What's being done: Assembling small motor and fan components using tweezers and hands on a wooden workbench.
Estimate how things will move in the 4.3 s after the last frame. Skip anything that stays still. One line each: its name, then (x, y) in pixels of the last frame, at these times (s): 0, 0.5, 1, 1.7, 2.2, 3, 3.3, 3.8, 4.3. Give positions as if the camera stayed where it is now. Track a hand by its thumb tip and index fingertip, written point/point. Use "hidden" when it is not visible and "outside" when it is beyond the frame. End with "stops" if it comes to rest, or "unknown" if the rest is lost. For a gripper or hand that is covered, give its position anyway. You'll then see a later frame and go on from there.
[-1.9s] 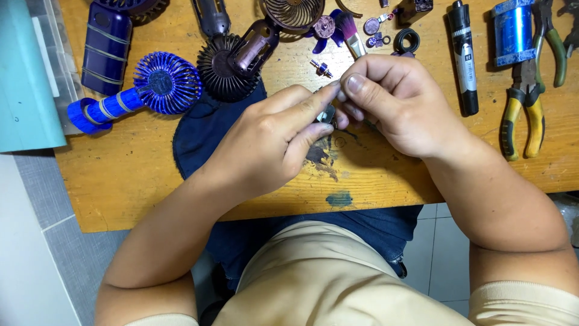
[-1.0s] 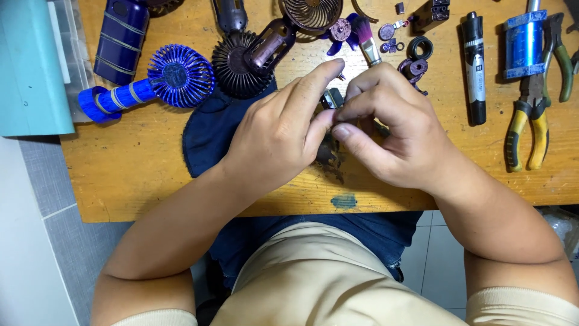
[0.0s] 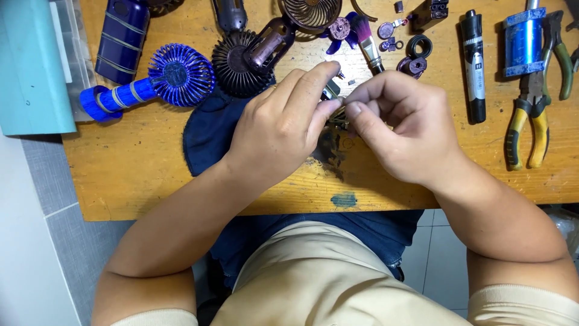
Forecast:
small blue plastic housing: (330, 91) (326, 92) (332, 97) (330, 90) (333, 92) (334, 102) (335, 103) (339, 114) (336, 118)
thin tan rubber band: hidden hidden hidden (335, 100) (335, 103) (344, 113) (347, 112) (341, 121) (336, 130)
left hand: (336, 97)/(335, 69) (337, 103)/(331, 77) (340, 111)/(331, 82) (321, 88)/(331, 72) (323, 89)/(335, 72) (328, 104)/(343, 83) (327, 105)/(342, 86) (332, 115)/(347, 97) (329, 118)/(341, 93)
right hand: (350, 107)/(351, 110) (359, 111)/(356, 113) (352, 127)/(348, 125) (348, 113)/(349, 114) (345, 113)/(353, 110) (359, 109)/(367, 109) (362, 105)/(370, 107) (355, 114)/(364, 101) (353, 124)/(367, 100)

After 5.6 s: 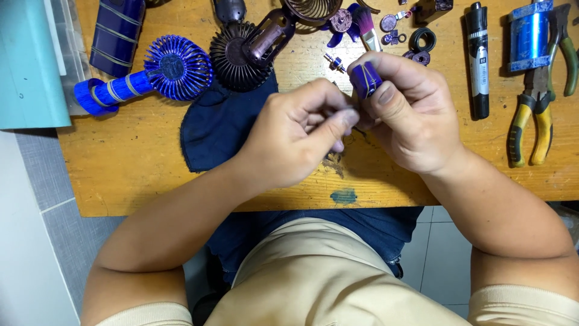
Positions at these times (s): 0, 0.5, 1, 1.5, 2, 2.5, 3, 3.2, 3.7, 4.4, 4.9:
small blue plastic housing: (365, 79) (366, 76) (374, 70) (361, 89) (343, 99) (347, 95) (343, 96) (342, 97) (342, 99) (338, 92) (342, 108)
thin tan rubber band: (366, 77) (366, 80) (373, 78) (354, 91) (336, 101) (341, 95) (339, 97) (338, 98) (336, 100) (340, 105) (343, 108)
left hand: (353, 117)/(345, 121) (357, 132)/(362, 128) (359, 132)/(370, 125) (339, 99)/(355, 84) (330, 93)/(348, 77) (336, 103)/(350, 70) (338, 103)/(342, 82) (339, 103)/(339, 86) (334, 108)/(343, 86) (339, 97)/(335, 78) (347, 116)/(353, 95)
right hand: (379, 92)/(357, 66) (378, 89)/(356, 62) (383, 84)/(363, 58) (367, 102)/(359, 70) (348, 113)/(337, 83) (353, 106)/(345, 69) (349, 106)/(343, 75) (347, 108)/(338, 80) (349, 109)/(342, 79) (359, 102)/(361, 106) (374, 102)/(363, 105)

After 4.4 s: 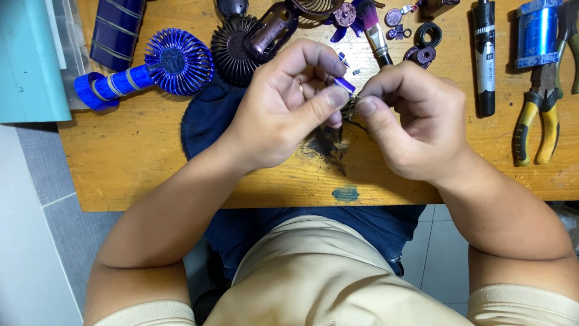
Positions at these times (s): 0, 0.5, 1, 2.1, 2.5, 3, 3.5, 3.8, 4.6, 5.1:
small blue plastic housing: (343, 89) (347, 105) (359, 119) (354, 124) (343, 110) (325, 82) (343, 95) (346, 97) (357, 105) (377, 99)
thin tan rubber band: (345, 102) (348, 105) (355, 119) (363, 122) (366, 123) (359, 99) (364, 94) (346, 97) (358, 99) (373, 100)
left hand: (344, 93)/(340, 74) (352, 113)/(358, 92) (365, 134)/(372, 99) (358, 139)/(358, 111) (352, 122)/(347, 103) (315, 81)/(324, 67) (347, 103)/(345, 84) (350, 108)/(325, 80) (361, 121)/(344, 111) (340, 108)/(340, 109)
right hand: (364, 99)/(366, 103) (379, 99)/(368, 102) (380, 93)/(377, 91) (366, 104)/(354, 101) (400, 140)/(393, 150) (395, 126)/(402, 148) (389, 100)/(376, 109) (362, 110)/(368, 92) (363, 113)/(356, 96) (389, 108)/(380, 87)

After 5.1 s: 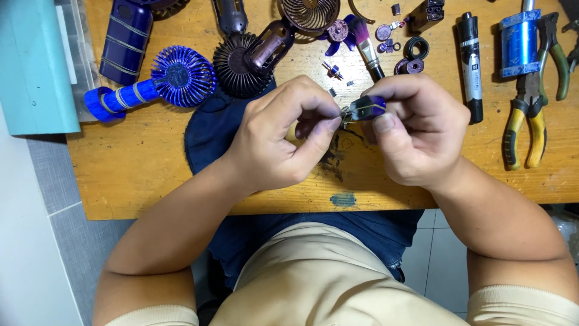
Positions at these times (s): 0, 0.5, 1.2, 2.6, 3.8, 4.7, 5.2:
small blue plastic housing: (367, 108) (357, 108) (362, 90) (346, 89) (322, 86) (332, 86) (331, 86)
thin tan rubber band: (364, 108) (355, 108) (359, 90) (347, 87) hidden hidden hidden
left hand: (333, 116)/(333, 116) (336, 112)/(326, 92) (341, 106)/(346, 118) (345, 104)/(336, 82) (317, 89)/(352, 84) (338, 94)/(358, 70) (339, 93)/(355, 62)
right hand: (379, 115)/(370, 97) (370, 116)/(359, 100) (376, 96)/(355, 88) (351, 97)/(339, 80) (369, 108)/(362, 118) (339, 116)/(329, 112) (346, 120)/(335, 111)

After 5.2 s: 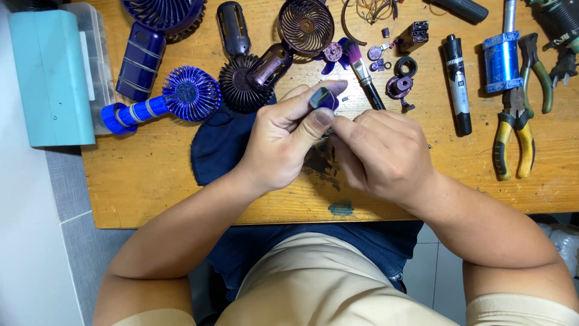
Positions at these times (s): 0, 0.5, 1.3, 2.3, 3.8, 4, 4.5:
small blue plastic housing: (324, 101) (324, 108) (327, 118) (328, 121) (327, 124) (328, 118) (330, 115)
left hand: (331, 107)/(346, 79) (324, 119)/(347, 100) (337, 127)/(332, 96) (334, 131)/(322, 114) (330, 137)/(346, 128) (324, 120)/(323, 142) (326, 115)/(325, 143)
right hand: (340, 131)/(329, 124) (335, 129)/(334, 125) (346, 138)/(335, 124) (353, 137)/(350, 134) (357, 132)/(360, 109) (339, 143)/(347, 104) (327, 130)/(337, 102)

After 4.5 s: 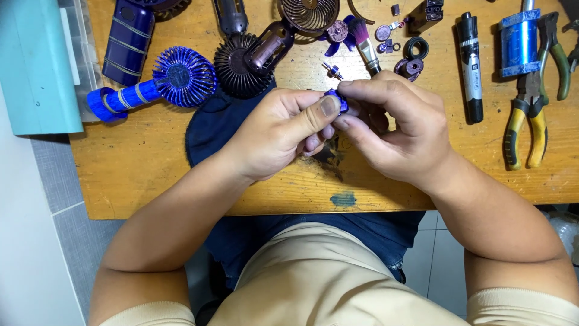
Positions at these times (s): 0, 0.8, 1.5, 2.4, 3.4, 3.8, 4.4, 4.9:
left hand: (333, 102)/(330, 132) (333, 112)/(329, 136) (327, 97)/(350, 109) (326, 101)/(302, 136) (328, 100)/(319, 133) (331, 103)/(313, 136) (327, 101)/(326, 132) (327, 99)/(321, 132)
right hand: (334, 118)/(345, 88) (361, 115)/(353, 91) (328, 121)/(342, 78) (341, 111)/(333, 91) (338, 116)/(340, 87) (335, 117)/(339, 90) (341, 116)/(340, 90) (342, 116)/(342, 90)

